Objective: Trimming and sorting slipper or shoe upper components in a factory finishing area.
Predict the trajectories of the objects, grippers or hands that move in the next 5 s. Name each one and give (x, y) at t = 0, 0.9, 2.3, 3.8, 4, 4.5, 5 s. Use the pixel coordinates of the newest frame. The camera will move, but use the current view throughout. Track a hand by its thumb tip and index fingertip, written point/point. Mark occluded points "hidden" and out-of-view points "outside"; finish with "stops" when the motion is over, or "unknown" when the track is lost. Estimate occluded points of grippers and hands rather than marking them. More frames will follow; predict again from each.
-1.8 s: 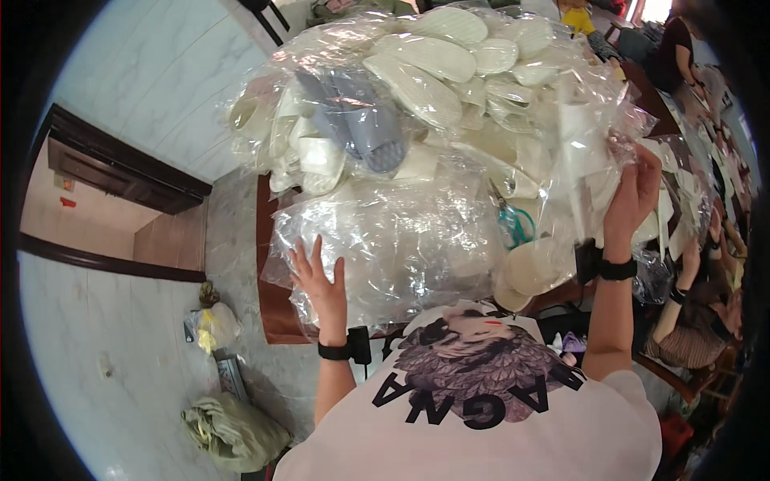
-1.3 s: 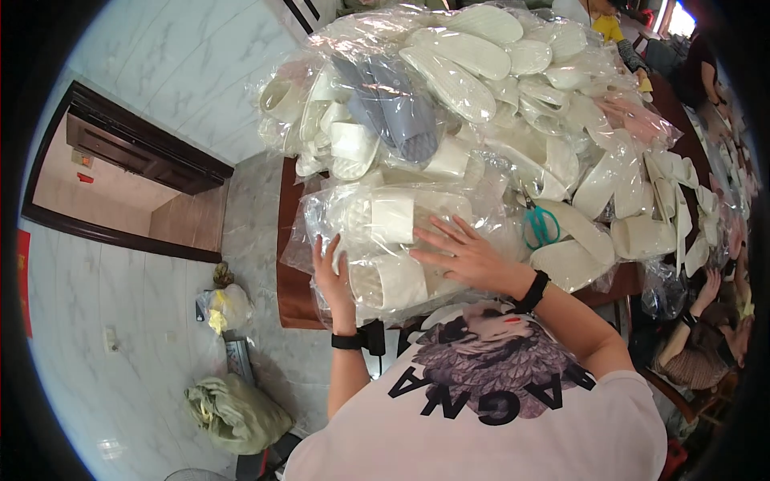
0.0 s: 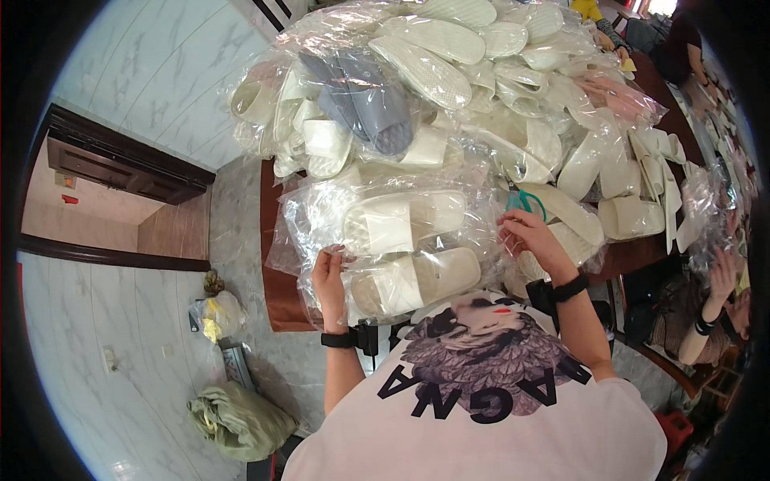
white slipper: (404, 221) (404, 221) (409, 234) (524, 176) (506, 194) (611, 142) (422, 192)
white slipper: (415, 280) (415, 280) (420, 282) (546, 248) (534, 253) (606, 221) (453, 245)
clear plastic bag: (415, 249) (413, 252) (400, 257) (432, 236) (399, 251) (399, 232) hidden
left hand: (337, 255)/(343, 250) (338, 254)/(345, 253) (336, 251)/(344, 252) (335, 249)/(348, 240) (326, 260)/(326, 253) (301, 259)/(293, 249) (309, 266)/(298, 250)
right hand: (509, 222)/(503, 226) (469, 265)/(471, 245) (467, 265)/(469, 249) (587, 201)/(583, 194) (574, 201)/(569, 193) (652, 214)/(651, 205) (480, 211)/(480, 205)

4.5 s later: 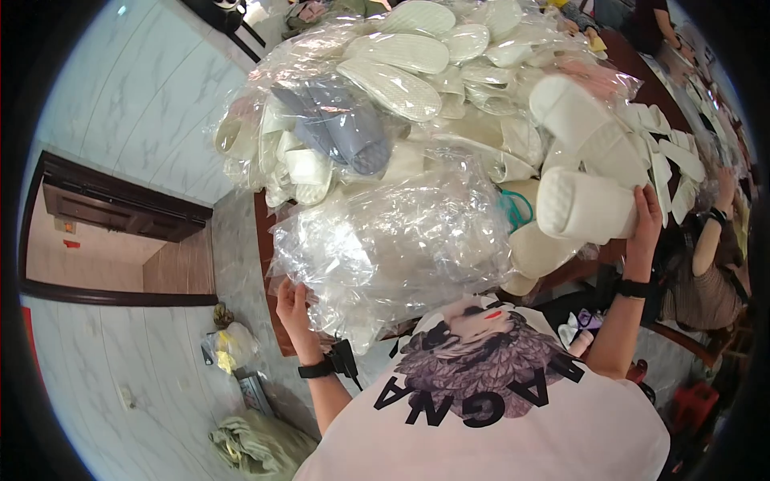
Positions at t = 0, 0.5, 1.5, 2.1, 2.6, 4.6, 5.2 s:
white slipper: (584, 126) (404, 206) (409, 215) (409, 215) (409, 215) (427, 210) (391, 214)
white slipper: (587, 207) (436, 254) (401, 277) (401, 277) (401, 277) (423, 269) (400, 291)
teal-handled scissors: (513, 207) (513, 207) (511, 199) (443, 260) (425, 252) (541, 193) (541, 193)
left hand: (299, 284)/(291, 275) (307, 290)/(296, 276) (390, 248)/(372, 241) (375, 247)/(374, 245) (380, 255)/(379, 251) (253, 273)/(251, 264) (345, 272)/(346, 233)
right hand: (639, 190)/(637, 181) (466, 216)/(465, 209) (521, 217)/(527, 184) (443, 261)/(425, 261) (415, 258)/(405, 255) (461, 268)/(467, 244) (431, 252)/(435, 234)

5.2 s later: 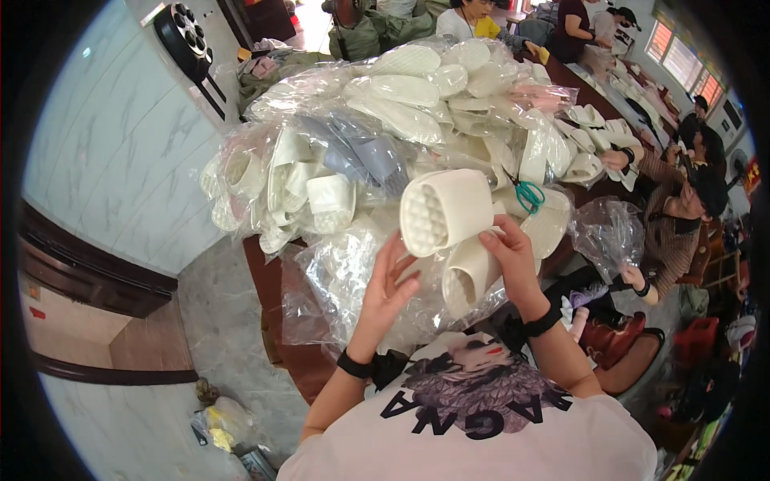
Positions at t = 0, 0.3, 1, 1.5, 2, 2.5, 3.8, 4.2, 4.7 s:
white slipper: (448, 210) (411, 213) (471, 268) (589, 129) (611, 147) hidden hidden hidden hidden
white slipper: (472, 272) (471, 275) (479, 281) (594, 145) (613, 154) hidden hidden hidden hidden
clear plastic bag: (605, 236) (605, 236) (605, 236) (605, 236) (605, 236) (595, 231) (459, 242) (462, 240) (461, 229)
left hand: (411, 273)/(402, 239) (375, 237)/(375, 215) (434, 229)/(448, 244) (405, 266)/(400, 254) (408, 268)/(403, 253) (411, 266)/(407, 252) (414, 293)/(395, 282) (418, 282)/(415, 278) (434, 303)/(421, 294)
right hand: (484, 236)/(481, 223) (473, 258)/(472, 240) (487, 334)/(481, 328) (581, 144)/(576, 135) (594, 179)/(598, 164) (596, 222)/(595, 208) (430, 261)/(417, 227) (430, 226)/(422, 214) (441, 162)/(439, 159)

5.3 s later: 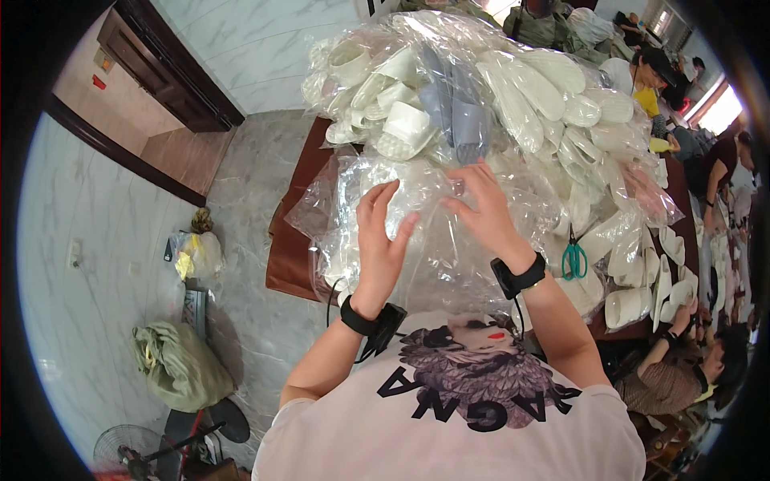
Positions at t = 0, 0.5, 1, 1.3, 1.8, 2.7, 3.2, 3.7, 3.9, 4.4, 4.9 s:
stack of clear plastic bags: (433, 234) (446, 229) (442, 230) (437, 226) (452, 243) (461, 240) (464, 245) (455, 227) (451, 229) (441, 233) (425, 224)
left hand: (409, 209)/(398, 192) (448, 286)/(448, 274) (414, 215)/(411, 211) (442, 275)/(425, 243) (389, 256)/(382, 239) (418, 305)/(415, 292) (408, 202)/(399, 179) (435, 211)/(433, 204) (432, 224)/(415, 197) (397, 220)/(396, 213) (394, 223)/(397, 211)
right hand: (452, 199)/(453, 174) (536, 203)/(543, 184) (464, 213)/(465, 190) (485, 200)/(490, 174) (531, 223)/(530, 210) (520, 200)/(523, 182) (504, 216)/(505, 184) (491, 190)/(486, 166) (472, 180)/(465, 160) (340, 465)/(307, 459) outside

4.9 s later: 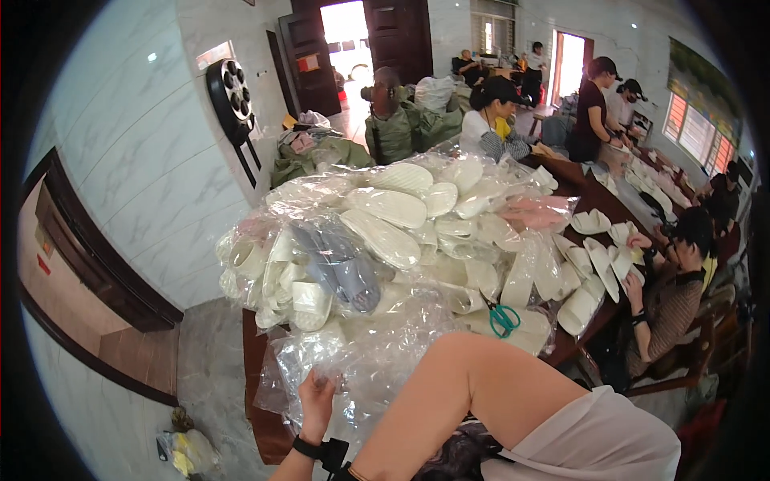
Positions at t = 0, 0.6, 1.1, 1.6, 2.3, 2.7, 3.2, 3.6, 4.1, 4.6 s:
stack of clear plastic bags: (373, 361) (367, 354) (349, 353) (344, 356) (351, 354) (349, 354) (346, 347) (368, 375) (368, 374) (405, 371)
left hand: (335, 379)/(333, 369) (335, 378)/(333, 371) (329, 386)/(324, 376) (330, 392)/(323, 382) (331, 396)/(324, 390) (332, 396)/(325, 391) (321, 398)/(315, 389) (348, 388)/(340, 375) (389, 399)/(359, 381) (303, 395)/(291, 388)
right hand: outside outside outside outside outside outside (324, 439)/(270, 423) (361, 375)/(326, 321) (404, 339)/(389, 321) (472, 289)/(473, 259)

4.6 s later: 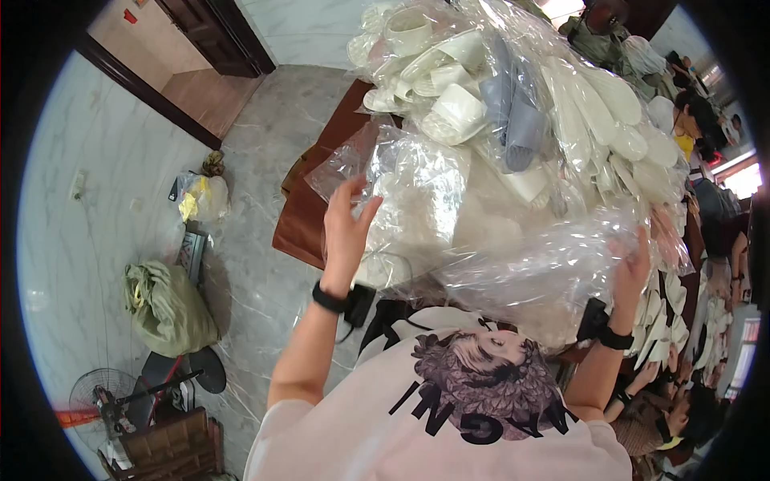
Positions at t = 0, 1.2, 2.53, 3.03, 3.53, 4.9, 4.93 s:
stack of clear plastic bags: (505, 259) (468, 247) (464, 246) (507, 230) (635, 284) (494, 257) (496, 258)
left hand: (380, 202)/(372, 187) (430, 182)/(426, 180) (439, 192)/(441, 177) (456, 277)/(438, 187) (495, 378)/(565, 322) (444, 229)/(445, 224) (445, 229)/(444, 223)
right hand: (609, 244)/(627, 222) (506, 211)/(513, 172) (505, 190)/(501, 165) (587, 172)/(595, 149) (726, 335)/(737, 326) (474, 187)/(480, 174) (474, 186)/(480, 172)

